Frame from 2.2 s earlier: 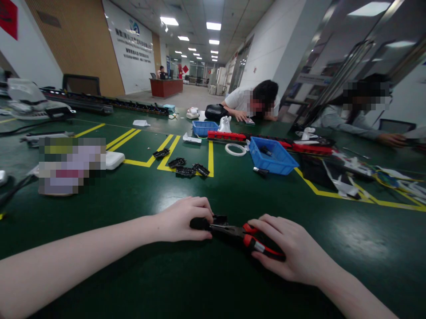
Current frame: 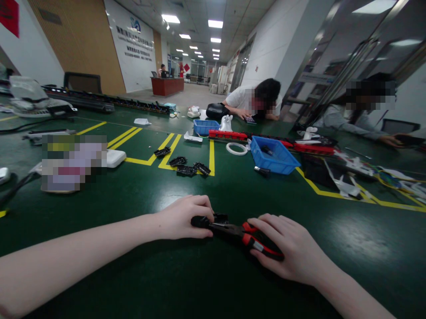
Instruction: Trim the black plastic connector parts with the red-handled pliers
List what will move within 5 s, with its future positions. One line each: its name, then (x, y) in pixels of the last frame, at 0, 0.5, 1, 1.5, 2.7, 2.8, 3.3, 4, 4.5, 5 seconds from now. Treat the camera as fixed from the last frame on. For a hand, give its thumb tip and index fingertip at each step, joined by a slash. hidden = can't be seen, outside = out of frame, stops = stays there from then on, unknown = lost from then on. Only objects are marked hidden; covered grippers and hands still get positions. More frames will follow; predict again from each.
right hand: (255, 245)/(248, 222) (257, 245)/(249, 222) (256, 243)/(247, 220) (258, 242)/(250, 220) (257, 242)/(250, 219) (256, 243)/(250, 220) (257, 243)/(250, 219) (258, 237)/(247, 214) (255, 237)/(245, 220) (253, 237)/(248, 217)

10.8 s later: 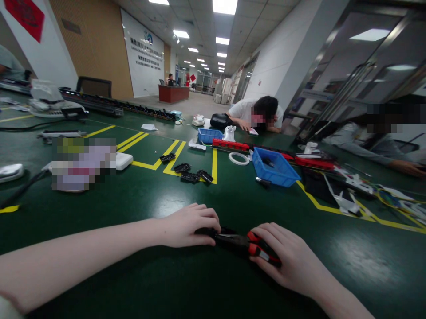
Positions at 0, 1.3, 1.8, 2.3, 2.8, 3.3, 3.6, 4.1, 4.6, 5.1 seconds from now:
left hand: (214, 244)/(219, 235) (212, 242)/(217, 238) (214, 237)/(215, 237) (215, 238)/(214, 237) (211, 241)/(217, 235) (212, 247)/(217, 234) (211, 247)/(216, 234) (211, 247)/(217, 226) (210, 245)/(217, 230) (211, 244)/(217, 230)

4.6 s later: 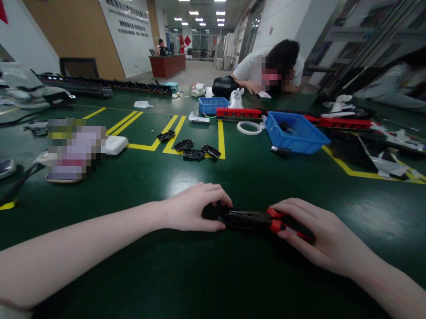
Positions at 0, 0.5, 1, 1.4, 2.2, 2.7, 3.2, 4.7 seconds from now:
right hand: (280, 228)/(269, 213) (279, 230)/(269, 215) (280, 230)/(268, 214) (280, 230)/(270, 217) (277, 233)/(268, 215) (274, 235)/(266, 213) (274, 235)/(266, 216) (280, 230)/(274, 207)

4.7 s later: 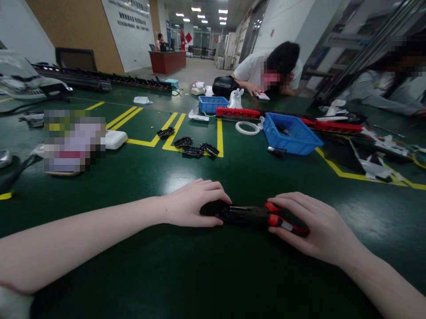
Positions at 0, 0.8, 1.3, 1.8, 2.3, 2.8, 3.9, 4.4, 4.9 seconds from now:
left hand: (221, 222)/(230, 205) (223, 222)/(228, 208) (222, 222)/(228, 208) (221, 223)/(226, 208) (222, 224)/(225, 209) (222, 227)/(227, 211) (220, 225)/(226, 214) stops
right hand: (273, 224)/(269, 203) (274, 226)/(270, 203) (268, 227)/(266, 205) (263, 231)/(264, 210) (282, 217)/(266, 203) (280, 211)/(268, 206) stops

